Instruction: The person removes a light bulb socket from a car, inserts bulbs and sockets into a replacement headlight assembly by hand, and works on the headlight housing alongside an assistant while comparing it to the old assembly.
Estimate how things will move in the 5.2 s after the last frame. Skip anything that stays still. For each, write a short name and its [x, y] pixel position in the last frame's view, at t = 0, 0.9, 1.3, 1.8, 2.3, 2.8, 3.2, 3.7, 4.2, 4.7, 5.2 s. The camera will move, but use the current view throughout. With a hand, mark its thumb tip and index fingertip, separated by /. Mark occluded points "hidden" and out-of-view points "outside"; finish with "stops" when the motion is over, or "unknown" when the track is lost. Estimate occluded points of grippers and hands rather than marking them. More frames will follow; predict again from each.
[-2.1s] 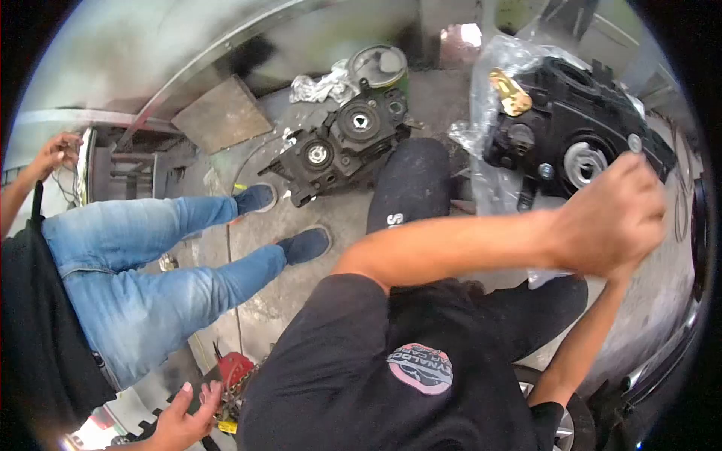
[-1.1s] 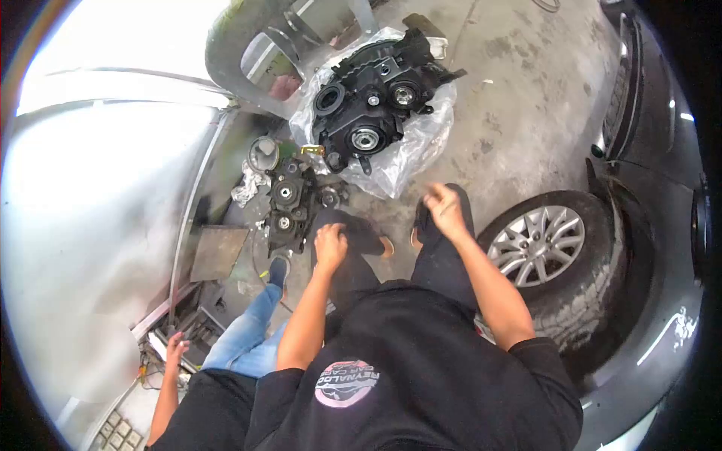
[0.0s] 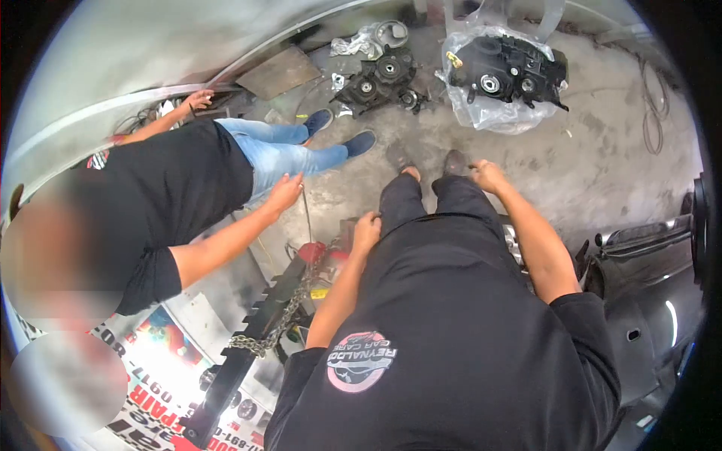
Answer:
left hand: [377, 218]/[377, 212] [300, 168]/[302, 161] [330, 146]/[336, 141] [450, 177]/[457, 172] [449, 224]/[455, 219] [434, 211]/[441, 203] [458, 233]/[466, 225] [476, 247]/[486, 239] [401, 253]/[409, 243] [358, 268]/[366, 259] [363, 280]/[371, 270]
right hand: [469, 175]/[469, 166] [409, 208]/[414, 196] [428, 234]/[432, 227] [393, 263]/[400, 255] [388, 339]/[392, 335] [414, 367]/[415, 364] [408, 372]/[414, 369] [405, 372]/[409, 373] [405, 375]/[405, 376] [405, 381]/[405, 381] [401, 380]/[403, 379]

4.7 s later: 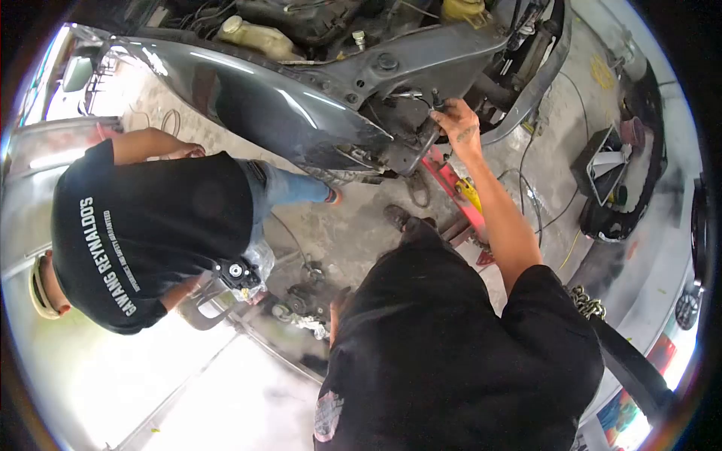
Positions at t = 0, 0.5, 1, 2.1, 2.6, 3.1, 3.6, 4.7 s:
black light bulb socket: [438, 106] [428, 118] [416, 156] [380, 155] [370, 156] [361, 157] [360, 162] [369, 182]
left hand: [357, 292]/[352, 286] [357, 286]/[352, 279] [392, 199]/[389, 184] [367, 168]/[371, 149] [353, 157]/[364, 146] [347, 156]/[359, 149] [339, 164]/[345, 155] [361, 184]/[374, 188]
right hand: [433, 114]/[442, 108] [429, 128]/[433, 120] [427, 168]/[428, 150] [395, 162]/[394, 155] [384, 168]/[383, 150] [378, 170]/[376, 150] [384, 167]/[378, 154] [381, 179]/[376, 167]

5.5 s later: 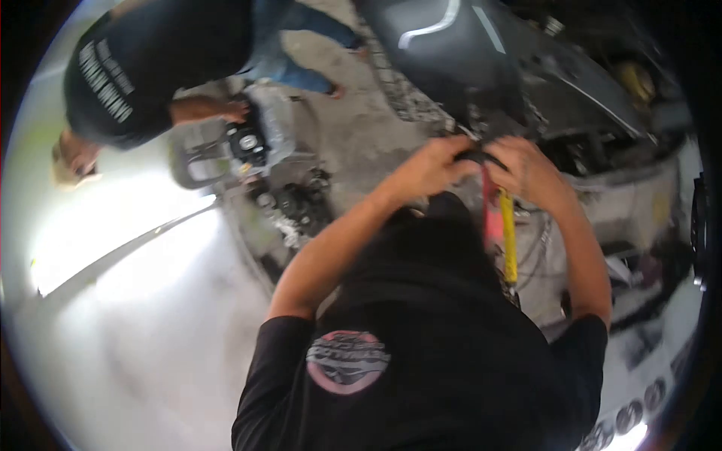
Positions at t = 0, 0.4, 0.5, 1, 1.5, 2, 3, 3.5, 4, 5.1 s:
black light bulb socket: [474, 154] [471, 161] [471, 162] [469, 169] [468, 170] [464, 172] [459, 175] [462, 168] [417, 147] [228, 191]
left hand: [476, 170]/[477, 153] [471, 176]/[467, 156] [469, 175]/[466, 157] [465, 179]/[466, 158] [463, 182]/[462, 162] [462, 184]/[457, 166] [460, 182]/[455, 169] [460, 175]/[453, 163] [417, 150]/[423, 144] [223, 197]/[228, 187]
right hand: [493, 169]/[491, 151] [487, 171]/[487, 159] [486, 172]/[486, 162] [485, 176]/[496, 174] [482, 174]/[492, 171] [477, 179]/[489, 176] [476, 176]/[481, 176] [479, 169]/[478, 166] [533, 120]/[528, 110] [226, 187]/[226, 179]

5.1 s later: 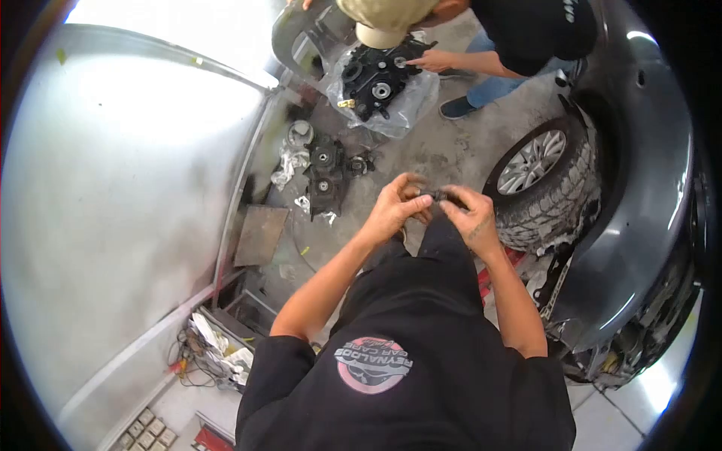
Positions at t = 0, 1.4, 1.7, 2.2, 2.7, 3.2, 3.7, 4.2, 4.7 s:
black light bulb socket: [435, 196] [401, 62] [403, 61] [421, 67] [421, 87] [417, 116] [407, 145] [398, 164] [394, 171]
left hand: [428, 197]/[426, 182] [381, 231]/[373, 228] [381, 229]/[374, 226] [382, 227]/[375, 225] [383, 228]/[376, 224] stops
right hand: [448, 200]/[448, 186] [399, 64]/[403, 60] [400, 65]/[403, 61] [415, 69]/[420, 67] [420, 90]/[425, 87] [418, 118]/[421, 116] [408, 146]/[412, 145] [400, 165]/[403, 163] [395, 172]/[398, 170]

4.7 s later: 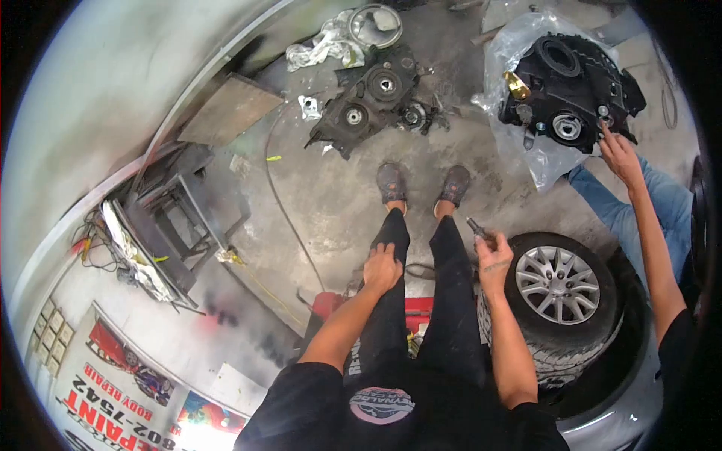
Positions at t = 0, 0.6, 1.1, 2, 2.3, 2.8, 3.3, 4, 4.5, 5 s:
black light bulb socket: [478, 230] [454, 208] [646, 131] [637, 99] [635, 107] [634, 116] hidden hidden hidden hidden
right hand: [480, 237]/[484, 233] [457, 218]/[464, 209] [638, 128]/[644, 126] [637, 102]/[640, 94] [636, 108]/[638, 105] [634, 116]/[637, 115] [610, 167]/[614, 156] [603, 160]/[602, 149] [602, 156]/[600, 149] [601, 151]/[600, 144]

